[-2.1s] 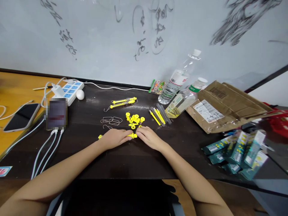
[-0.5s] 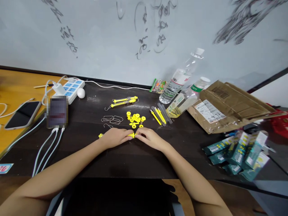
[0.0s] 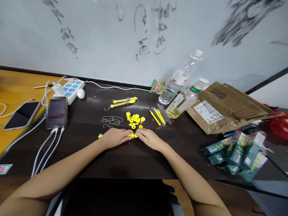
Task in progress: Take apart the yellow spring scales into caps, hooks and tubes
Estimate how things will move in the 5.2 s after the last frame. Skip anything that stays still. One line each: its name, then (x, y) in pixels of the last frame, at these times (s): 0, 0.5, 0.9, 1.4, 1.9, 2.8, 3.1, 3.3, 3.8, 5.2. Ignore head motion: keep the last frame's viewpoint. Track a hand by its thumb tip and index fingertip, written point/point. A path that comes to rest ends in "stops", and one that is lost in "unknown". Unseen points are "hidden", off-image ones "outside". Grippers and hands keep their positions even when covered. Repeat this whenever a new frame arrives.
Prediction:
small yellow ring nut: (135, 136) (136, 136) (136, 136) (136, 135) (136, 136) (147, 125) (145, 125) stops
yellow end cap: (131, 136) (131, 136) (132, 135) (132, 135) (132, 136) (131, 134) (131, 135) (132, 132) (131, 129) (132, 129)
left hand: (131, 138)/(130, 136) (131, 138)/(130, 136) (131, 138)/(130, 136) (131, 138)/(130, 135) (131, 138)/(130, 135) (131, 137)/(131, 133) (131, 137)/(132, 133) (130, 135)/(132, 130) (129, 134)/(128, 131) (132, 134)/(133, 126)
right hand: (136, 134)/(137, 138) (135, 138)/(135, 134) (135, 138)/(136, 137) (135, 137)/(137, 138) (136, 135)/(137, 137) (149, 128)/(146, 125) (147, 128)/(145, 124) (145, 126)/(145, 123) (130, 138)/(133, 143) (132, 132)/(135, 140)

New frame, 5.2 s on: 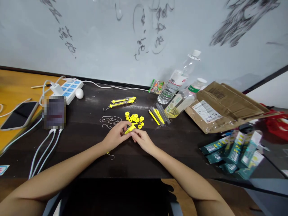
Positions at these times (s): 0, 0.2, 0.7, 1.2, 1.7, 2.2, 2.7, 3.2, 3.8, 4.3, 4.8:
yellow spring scale with clear tube: (119, 139) (119, 138) (117, 142) (119, 142) (118, 145) (118, 147) (118, 147) (116, 144) (117, 143) (115, 141) (115, 144)
left hand: (131, 134)/(132, 126) (131, 134)/(133, 126) (131, 132)/(133, 129) (130, 129)/(132, 125) (132, 130)/(130, 138) (133, 131)/(128, 143) (133, 130)/(129, 141) (132, 129)/(128, 134) (131, 127)/(129, 134) (130, 126)/(126, 138) (133, 129)/(129, 137)
right hand: (131, 132)/(134, 140) (132, 131)/(135, 140) (132, 135)/(136, 140) (134, 131)/(136, 133) (131, 132)/(130, 132) (131, 133)/(132, 132) (130, 132)/(131, 131) (131, 133)/(135, 133) (133, 131)/(135, 134) (128, 131)/(127, 131) (129, 132)/(129, 132)

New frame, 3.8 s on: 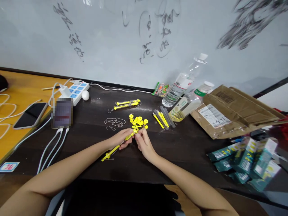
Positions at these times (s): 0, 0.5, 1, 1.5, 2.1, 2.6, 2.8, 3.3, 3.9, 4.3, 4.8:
yellow spring scale with clear tube: (121, 145) (119, 143) (119, 146) (118, 145) (118, 146) (119, 144) (118, 143) (116, 143) (118, 143) (118, 136) (117, 130)
yellow end cap: (135, 131) (133, 131) (134, 133) (133, 131) (132, 131) (133, 130) (132, 132) (128, 126) (128, 128) (123, 120) (114, 114)
metal wire hanging loop: (137, 135) (137, 135) (136, 136) (136, 136) hidden hidden hidden (130, 130) (132, 131) hidden hidden
left hand: (135, 129)/(133, 137) (134, 129)/(130, 140) (137, 132)/(133, 139) (135, 128)/(131, 138) (135, 132)/(131, 138) (135, 131)/(129, 137) (133, 130)/(128, 137) (128, 124)/(126, 133) (129, 123)/(127, 134) (123, 121)/(125, 125) (116, 115)/(119, 118)
right hand: (137, 134)/(139, 137) (132, 133)/(131, 133) (133, 134)/(133, 135) (133, 133)/(132, 134) (131, 133)/(131, 134) (130, 134)/(131, 134) (131, 135)/(131, 134) (139, 125)/(134, 130) (138, 126)/(133, 133) (137, 127)/(133, 133) (117, 157)/(122, 155)

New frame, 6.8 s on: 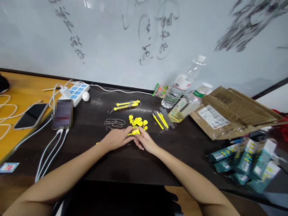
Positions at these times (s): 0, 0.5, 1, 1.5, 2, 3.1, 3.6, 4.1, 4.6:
yellow spring scale with clear tube: (124, 136) (120, 136) (119, 136) (119, 136) (119, 138) (118, 138) (119, 136) (118, 137) (117, 134)
metal wire hanging loop: hidden hidden (133, 135) (133, 137) hidden hidden (136, 140) (137, 142) (135, 139)
left hand: (132, 137)/(132, 131) (131, 136)/(135, 129) (131, 134)/(132, 127) (131, 133)/(132, 129) (133, 135)/(132, 132) (132, 137)/(136, 129) (132, 139)/(138, 130) (132, 139)/(137, 132) (131, 135)/(133, 128)

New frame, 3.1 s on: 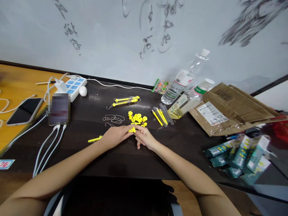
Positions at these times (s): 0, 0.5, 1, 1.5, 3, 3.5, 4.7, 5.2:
yellow end cap: (132, 130) (132, 132) (133, 134) (131, 129) (135, 135) (138, 131) (144, 124) (149, 122)
left hand: (132, 134)/(136, 126) (131, 135)/(138, 127) (131, 136)/(137, 129) (130, 132)/(133, 125) (134, 138)/(136, 132) (131, 135)/(135, 128) (131, 132)/(135, 126) (128, 133)/(134, 123)
right hand: (133, 131)/(128, 129) (134, 132)/(129, 131) (133, 133)/(132, 133) (134, 130)/(133, 130) (135, 137)/(137, 132) (139, 134)/(141, 130) (144, 125)/(145, 122) (150, 124)/(149, 120)

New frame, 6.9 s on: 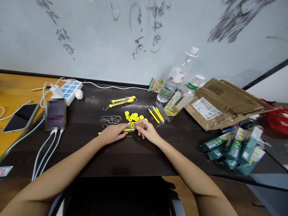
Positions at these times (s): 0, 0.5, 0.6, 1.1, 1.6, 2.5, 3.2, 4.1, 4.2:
yellow spring scale with clear tube: (120, 131) (124, 129) (125, 128) (124, 127) (123, 126) (124, 126) (122, 123) stops
left hand: (127, 133)/(131, 127) (127, 132)/(125, 128) (127, 131)/(122, 130) (125, 130)/(120, 127) (123, 129)/(117, 126) (120, 128)/(120, 125) (118, 125)/(116, 124) (120, 123)/(117, 123) (120, 123)/(118, 123)
right hand: (136, 128)/(136, 126) (134, 131)/(134, 129) (135, 130)/(135, 128) (136, 131)/(138, 125) (135, 129)/(136, 127) (138, 128)/(139, 128) (139, 127)/(140, 126) (141, 123)/(140, 122) (141, 123)/(139, 122)

